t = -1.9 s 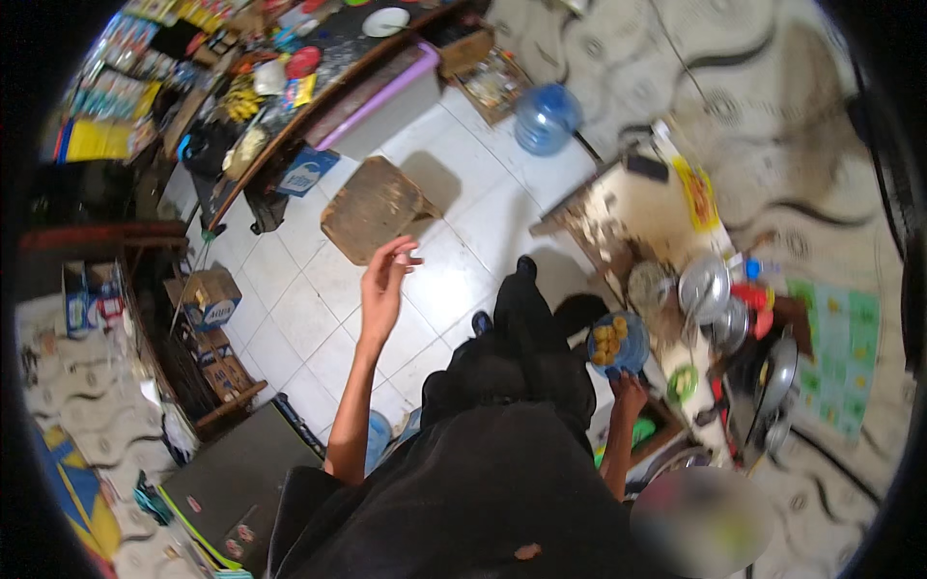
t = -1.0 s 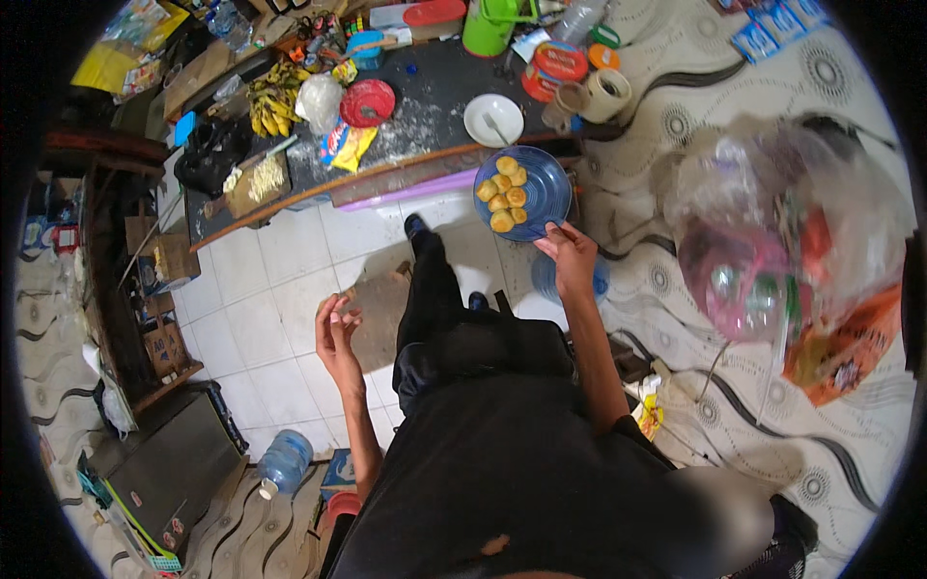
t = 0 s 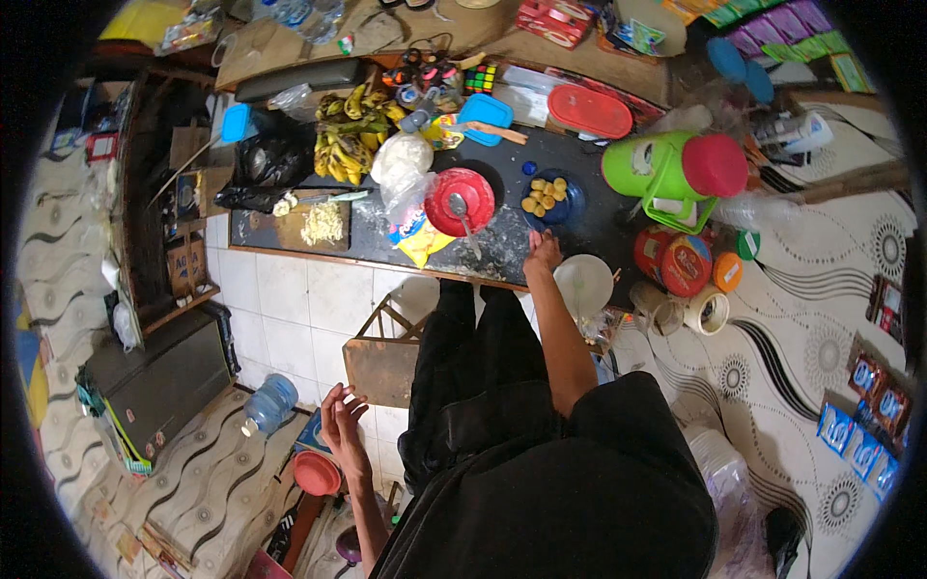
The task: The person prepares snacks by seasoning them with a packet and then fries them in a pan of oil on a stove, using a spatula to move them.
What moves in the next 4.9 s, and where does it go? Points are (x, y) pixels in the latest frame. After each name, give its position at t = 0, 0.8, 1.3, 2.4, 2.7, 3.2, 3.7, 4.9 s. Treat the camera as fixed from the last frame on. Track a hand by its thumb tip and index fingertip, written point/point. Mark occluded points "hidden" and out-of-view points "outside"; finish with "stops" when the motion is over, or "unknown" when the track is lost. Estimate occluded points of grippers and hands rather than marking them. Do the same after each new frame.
blue plate of fried snacks: (553, 200) (528, 197) stops
yellow seasoning packet: (442, 132) (442, 132) (442, 132) (442, 246) (436, 271) (423, 332) (453, 314) (566, 223)
knife with wooden handle: (490, 130) (490, 130) (490, 130) (490, 130) (491, 167) (495, 171) (448, 117) (473, 128)
left hand: (336, 404)/(339, 386) (297, 384)/(304, 366) (265, 363)/(274, 350) (447, 269)/(414, 229) (438, 275)/(427, 246) (427, 330)/(408, 305) (449, 320)/(437, 287) (543, 243)/(534, 228)
right hand: (530, 225)/(538, 218) (442, 159)/(439, 162) (448, 150)/(446, 154) (440, 274)/(450, 261) (494, 184)/(498, 170) (514, 179)/(511, 170) (468, 127)/(471, 116) (570, 232)/(565, 233)

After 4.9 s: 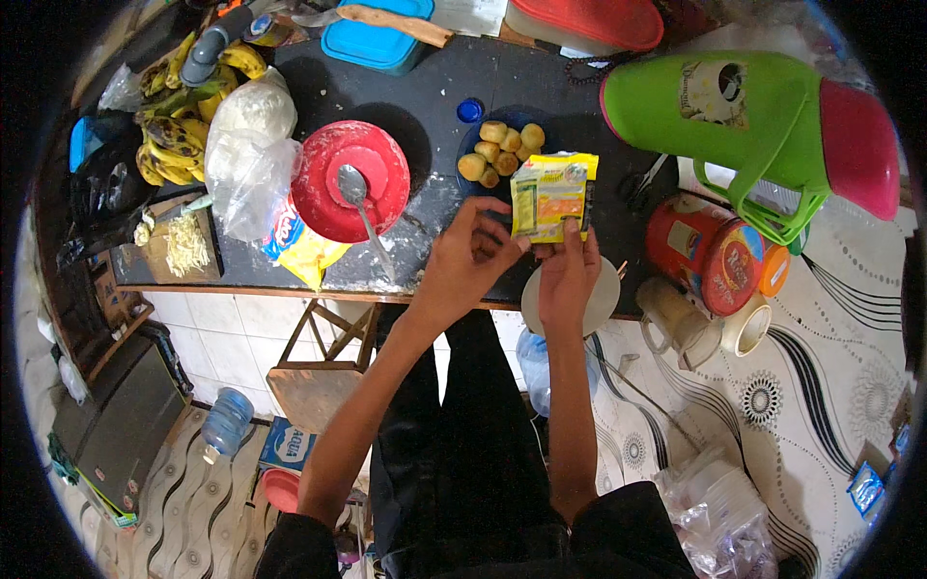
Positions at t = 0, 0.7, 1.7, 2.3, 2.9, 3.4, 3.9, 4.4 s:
yellow seasoning packet: (553, 197) (565, 178) (565, 179) (553, 181) (573, 162) (580, 172) (568, 189) (561, 178)
left hand: (523, 242)/(507, 212) (481, 263)/(482, 247) (469, 275)/(481, 250) (462, 279)/(475, 253) (459, 281)/(472, 256) (455, 280)/(470, 256) (467, 274)/(479, 256) (475, 278)/(481, 259)
right hand: (570, 222)/(559, 221) (561, 190)/(559, 190) (556, 194)/(553, 195) (547, 197)/(544, 202) (568, 177)/(564, 181) (570, 189)/(566, 192) (559, 204)/(553, 208) (546, 195)/(542, 199)

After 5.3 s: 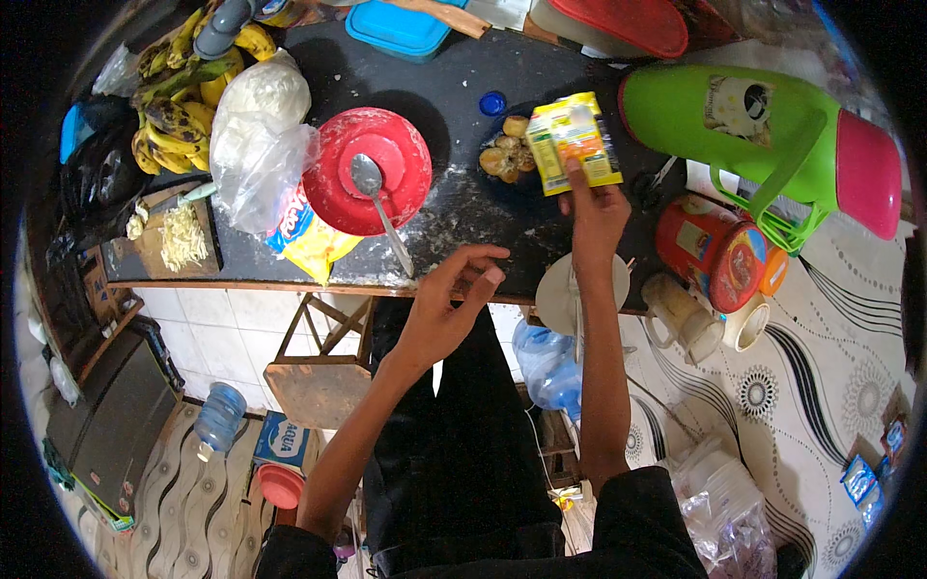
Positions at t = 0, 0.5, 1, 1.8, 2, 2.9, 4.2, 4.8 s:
yellow seasoning packet: (574, 143) (579, 150) (606, 167) (592, 174) (584, 178) (599, 171) (595, 181) (407, 166)
left hand: (496, 275)/(500, 256) (494, 274)/(501, 259) (499, 272)/(505, 257) (495, 276)/(500, 258) (491, 276)/(499, 256) (493, 273)/(497, 253) (469, 263)/(475, 242) (353, 209)/(346, 186)
right hand: (574, 161)/(569, 165) (583, 169)/(577, 173) (599, 185)/(592, 189) (580, 194)/(575, 198) (582, 195)/(576, 198) (598, 188)/(592, 189) (594, 201)/(591, 195) (426, 199)/(437, 169)

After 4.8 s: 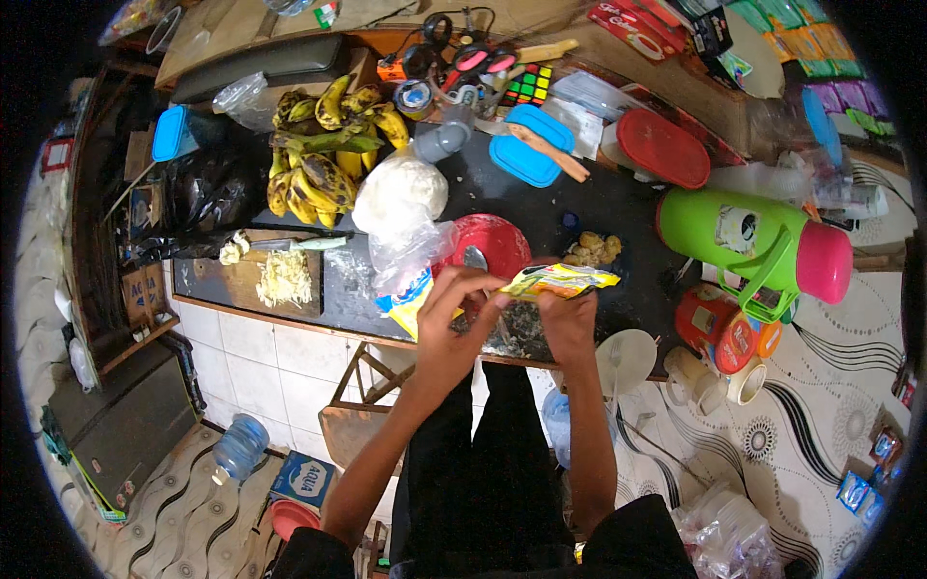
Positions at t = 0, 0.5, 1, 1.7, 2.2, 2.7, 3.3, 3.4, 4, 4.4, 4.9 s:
blue plate of fried snacks: (594, 253) (594, 253) (594, 253) (594, 253) (603, 268) (615, 220) (540, 149) stops
yellow seasoning packet: (559, 281) (473, 204) (471, 153) stops
knife with wooden handle: (536, 142) (536, 142) (536, 142) (539, 149) (558, 167) (540, 365) (497, 365) (498, 365) (419, 268) (382, 183) (387, 147)
left hand: (499, 295)/(499, 279) (401, 271)/(406, 259) (404, 291)/(411, 277) (538, 185)/(561, 153) (547, 170)/(560, 155) (529, 358)/(542, 333) (489, 368)/(494, 341) (489, 368)/(494, 341) (422, 284)/(415, 255) (378, 195)/(361, 178) (425, 168)/(406, 153)
right hand: (537, 292)/(542, 271) (496, 211)/(505, 203) (470, 193)/(497, 180) (610, 319)/(624, 313) (597, 302)/(601, 296) (625, 266)/(630, 257) (583, 172)/(581, 165) (584, 171)/(580, 166) (569, 373)/(563, 361) (572, 422)/(566, 407) (555, 439)/(551, 427)

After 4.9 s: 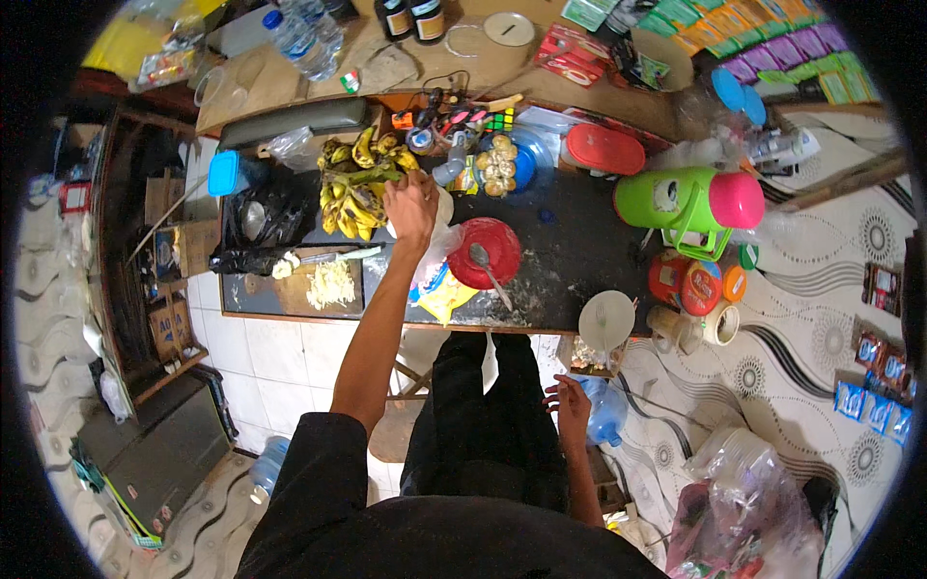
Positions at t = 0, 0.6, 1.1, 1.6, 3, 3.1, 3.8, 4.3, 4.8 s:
left hand: (436, 189)/(421, 180) (541, 351)/(536, 313) (700, 550)/(721, 526) (643, 529)/(645, 521) outside outside outside stops
right hand: (560, 384)/(556, 377) (592, 365)/(567, 348) (640, 475)/(648, 459) (530, 554)/(526, 548) outside outside outside outside outside

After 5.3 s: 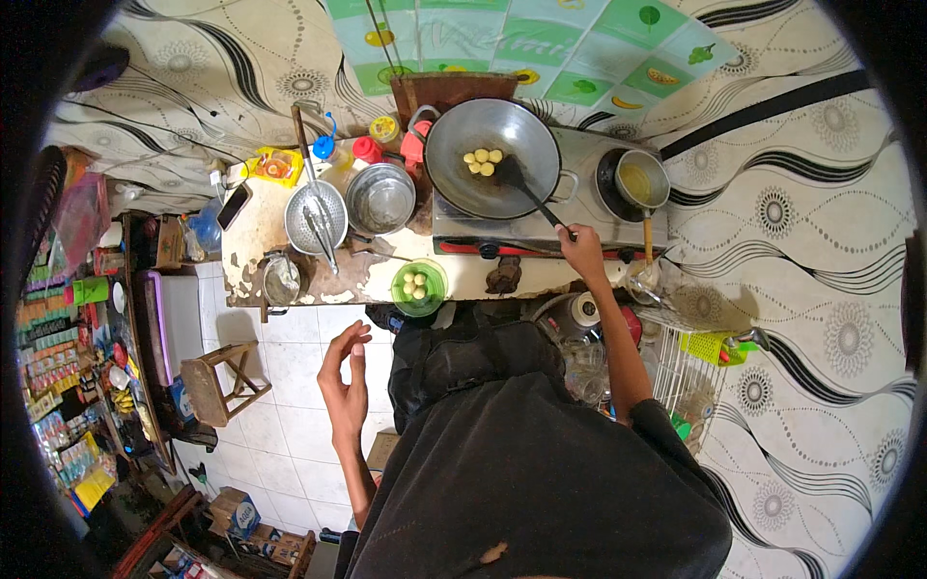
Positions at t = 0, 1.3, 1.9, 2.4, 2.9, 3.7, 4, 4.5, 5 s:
black spatula: (530, 195) (519, 203) (545, 199) (545, 189) (548, 183) (534, 167) (531, 195) (518, 168) (527, 194)
right hand: (556, 225)/(568, 238) (561, 238)/(566, 242) (566, 232)/(574, 235) (568, 225)/(577, 228) (567, 215)/(579, 222) (560, 203)/(561, 221) (550, 223)/(556, 239) (546, 199)/(542, 214) (547, 225)/(551, 239)

